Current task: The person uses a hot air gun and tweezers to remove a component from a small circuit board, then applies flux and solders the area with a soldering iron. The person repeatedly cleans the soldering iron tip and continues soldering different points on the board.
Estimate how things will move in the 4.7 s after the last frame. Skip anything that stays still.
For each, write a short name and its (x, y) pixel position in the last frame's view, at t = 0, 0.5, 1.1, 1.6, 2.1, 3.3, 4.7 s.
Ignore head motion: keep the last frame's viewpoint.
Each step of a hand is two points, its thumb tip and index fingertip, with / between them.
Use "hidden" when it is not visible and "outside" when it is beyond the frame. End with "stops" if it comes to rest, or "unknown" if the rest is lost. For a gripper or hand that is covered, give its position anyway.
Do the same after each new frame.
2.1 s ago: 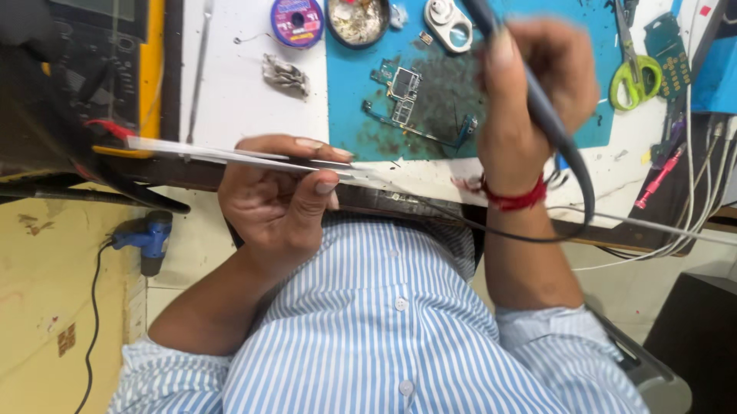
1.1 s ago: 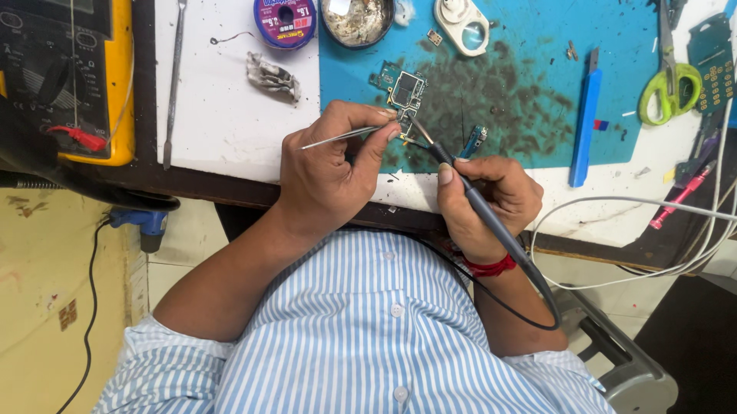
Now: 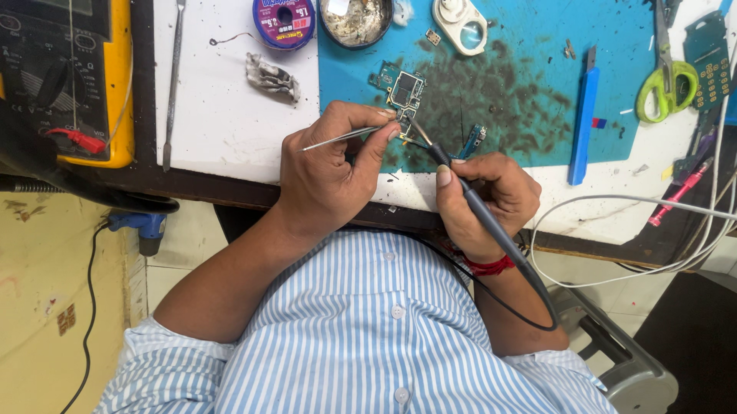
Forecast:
metal tweezers: (348, 136) (348, 136) (348, 136) (346, 135) (319, 124) (332, 107) (333, 109)
dark-handled soldering iron: (471, 200) (471, 198) (496, 195) (470, 202) (441, 230) (471, 179) (472, 180)
small phone circuit board: (404, 103) (404, 103) (405, 103) (400, 102) (402, 97) (411, 77) (412, 83)
left hand: (395, 128)/(378, 119) (393, 128)/(379, 119) (394, 128)/(377, 119) (391, 132)/(376, 121) (376, 118)/(364, 111) (383, 98)/(369, 91) (383, 101)/(371, 94)
right hand: (447, 167)/(461, 166) (445, 167)/(460, 166) (472, 164)/(482, 147) (452, 170)/(465, 145) (424, 209)/(437, 180) (439, 146)/(453, 139) (442, 145)/(453, 138)

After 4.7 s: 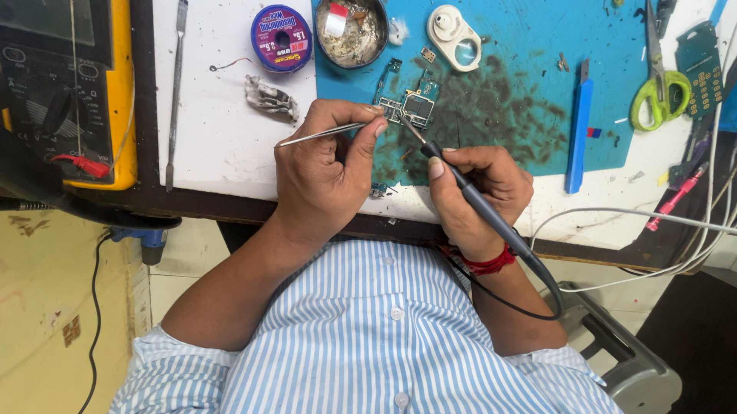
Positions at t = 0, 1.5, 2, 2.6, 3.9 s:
metal tweezers: (330, 131) (315, 134) (332, 131) stops
dark-handled soldering iron: (470, 195) (454, 210) (470, 213) (471, 208) (483, 199)
small phone circuit board: (407, 108) (404, 142) (400, 139) stops
left hand: (379, 122)/(367, 116) (371, 136)/(357, 126) (382, 129)/(369, 129) stops
right hand: (439, 162)/(451, 154) (416, 183)/(446, 149) (431, 177)/(444, 171) (430, 171)/(442, 164) (442, 156)/(453, 139)

